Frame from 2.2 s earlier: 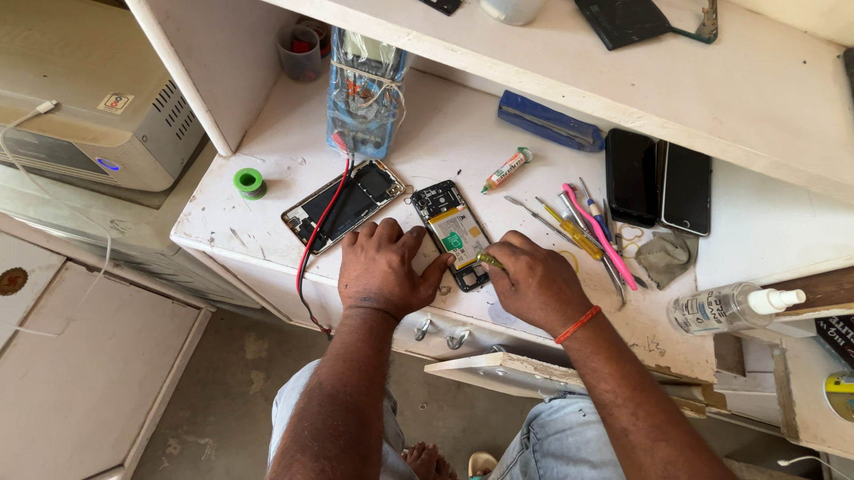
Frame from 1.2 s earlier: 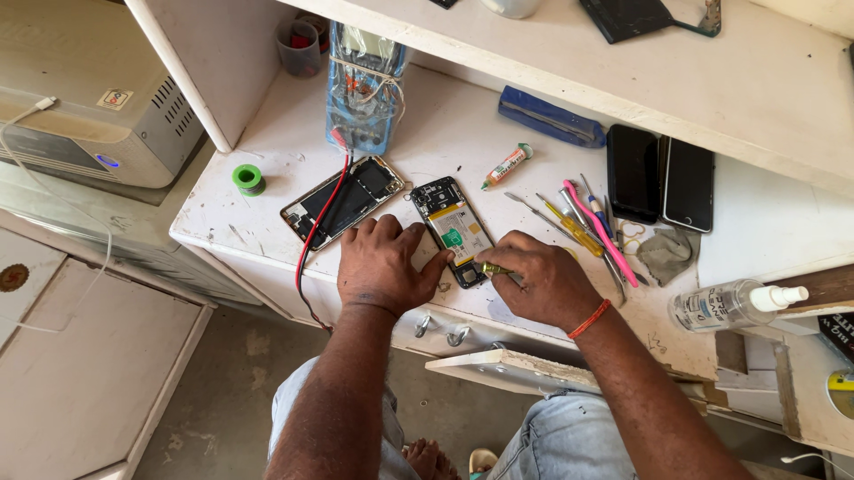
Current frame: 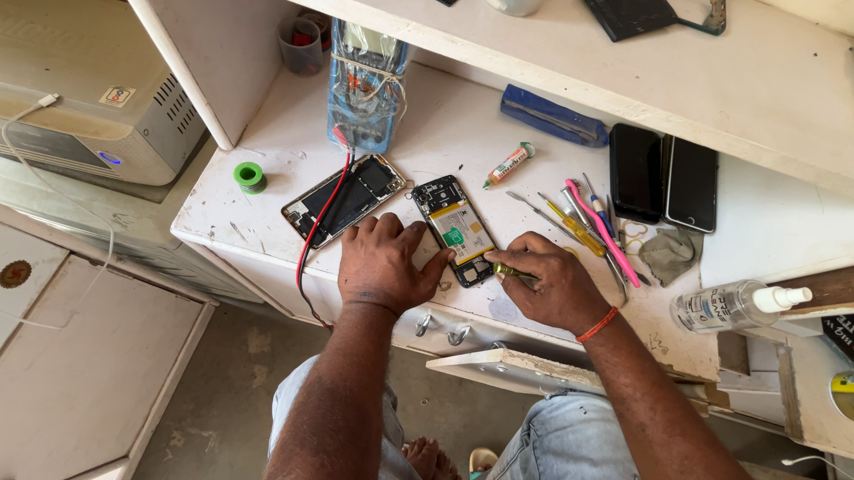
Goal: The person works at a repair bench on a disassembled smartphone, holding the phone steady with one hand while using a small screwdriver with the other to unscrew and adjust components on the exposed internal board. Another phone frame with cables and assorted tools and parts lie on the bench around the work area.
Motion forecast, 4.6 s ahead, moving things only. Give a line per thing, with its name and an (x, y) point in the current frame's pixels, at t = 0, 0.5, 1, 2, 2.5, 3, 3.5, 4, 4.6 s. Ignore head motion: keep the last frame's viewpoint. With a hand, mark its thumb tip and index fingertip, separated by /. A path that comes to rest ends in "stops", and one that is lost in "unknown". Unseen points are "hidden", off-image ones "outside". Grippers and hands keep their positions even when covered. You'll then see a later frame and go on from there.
small yellow-green screwdriver: (510, 271) (496, 274) (502, 274) (496, 277) (496, 281) (500, 279) (497, 278) (499, 275) (491, 277)

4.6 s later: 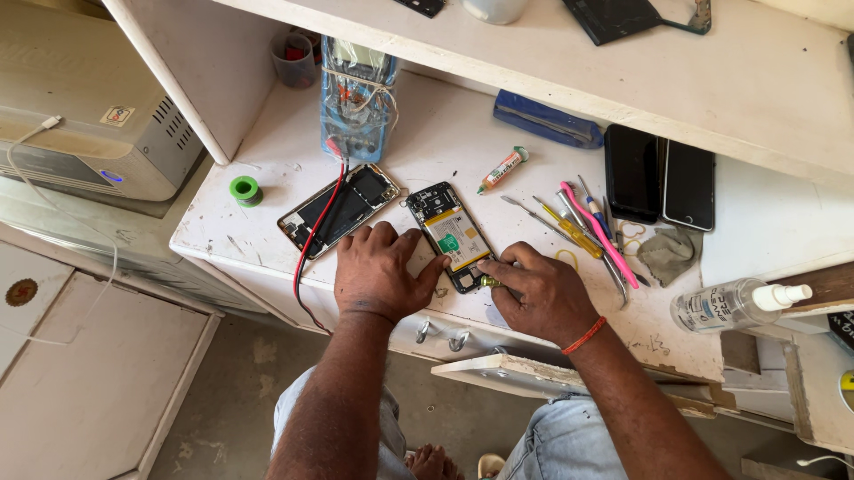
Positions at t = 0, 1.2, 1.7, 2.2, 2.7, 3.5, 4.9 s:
small yellow-green screwdriver: (490, 281) (493, 283) (484, 285) (492, 283) (551, 240) (530, 241) (511, 248)
right hand: (499, 286)/(482, 268) (500, 289)/(480, 268) (494, 291)/(478, 273) (500, 286)/(485, 265) (555, 233)/(554, 229) (501, 254)/(573, 213) (490, 260)/(542, 218)

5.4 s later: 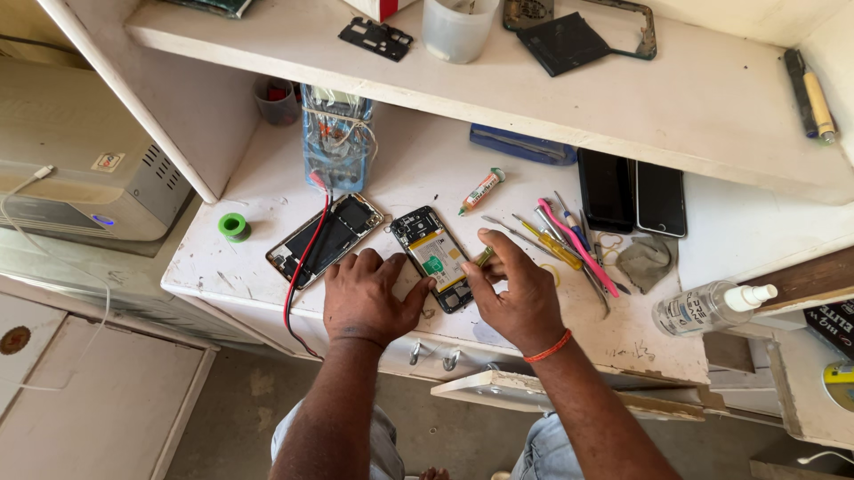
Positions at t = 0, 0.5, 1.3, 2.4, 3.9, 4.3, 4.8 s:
small yellow-green screwdriver: (482, 259) (484, 257) (486, 257) (488, 253) (573, 236) (518, 279) (513, 278)
right hand: (469, 268)/(486, 232) (466, 263)/(476, 241) (469, 264)/(476, 240) (472, 259)/(475, 233) (554, 230)/(555, 210) (508, 284)/(504, 278) (505, 285)/(503, 278)

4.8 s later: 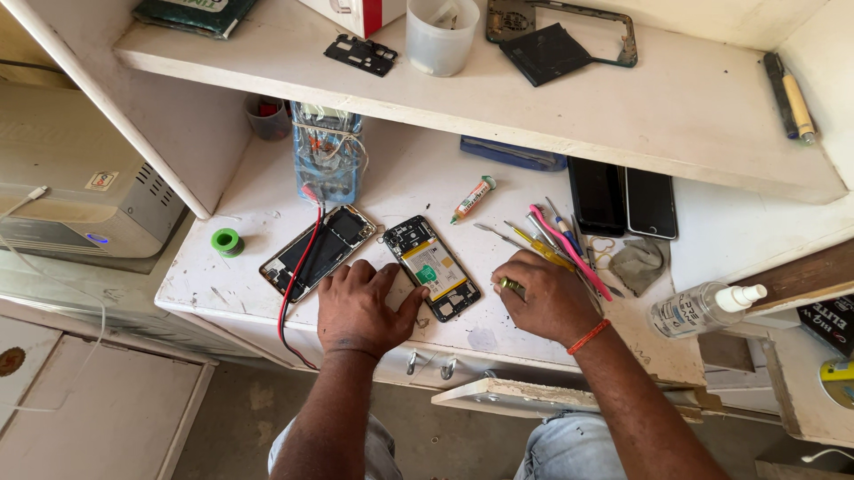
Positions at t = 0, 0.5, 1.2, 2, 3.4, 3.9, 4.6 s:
small yellow-green screwdriver: (508, 284) (508, 282) (486, 279) (470, 291) (469, 297) (468, 299) (471, 290)
right hand: (500, 291)/(499, 284) (501, 289)/(495, 281) (483, 286)/(485, 279) (466, 303)/(460, 291) (477, 305)/(461, 295) (470, 309)/(456, 297) (459, 305)/(455, 294)

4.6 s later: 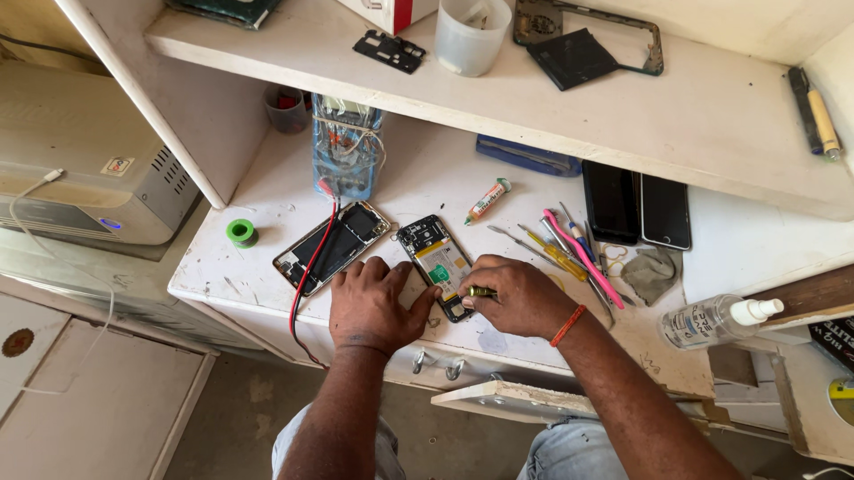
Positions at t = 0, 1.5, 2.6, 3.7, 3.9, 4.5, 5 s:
small yellow-green screwdriver: (480, 292) (472, 293) (479, 290) (474, 284) (478, 278) (480, 274) (486, 293)

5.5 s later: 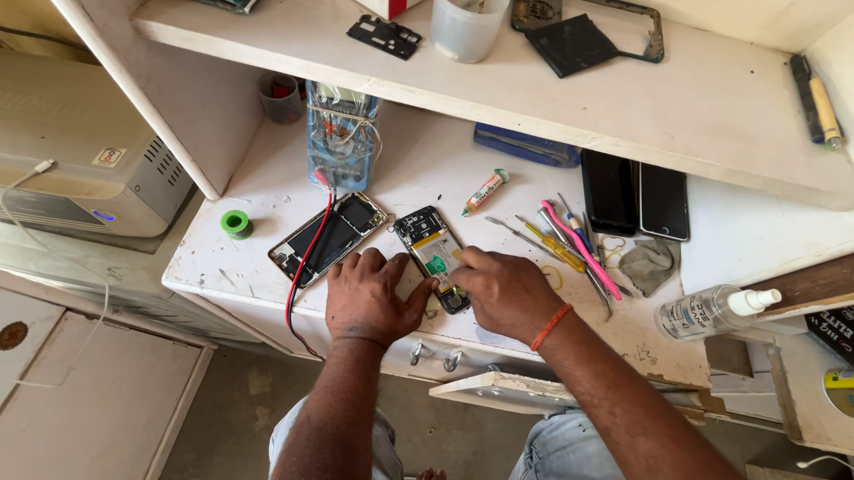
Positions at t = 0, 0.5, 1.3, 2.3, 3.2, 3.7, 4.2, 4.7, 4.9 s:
small yellow-green screwdriver: (459, 289) (469, 282) (487, 302) (484, 298) (479, 306) (484, 303) (472, 314) stops
right hand: (476, 289)/(459, 286) (478, 292)/(468, 283) (482, 304)/(465, 289) (479, 304)/(463, 286) (482, 310)/(463, 290) (481, 307)/(465, 286) (480, 315)/(462, 291) stops

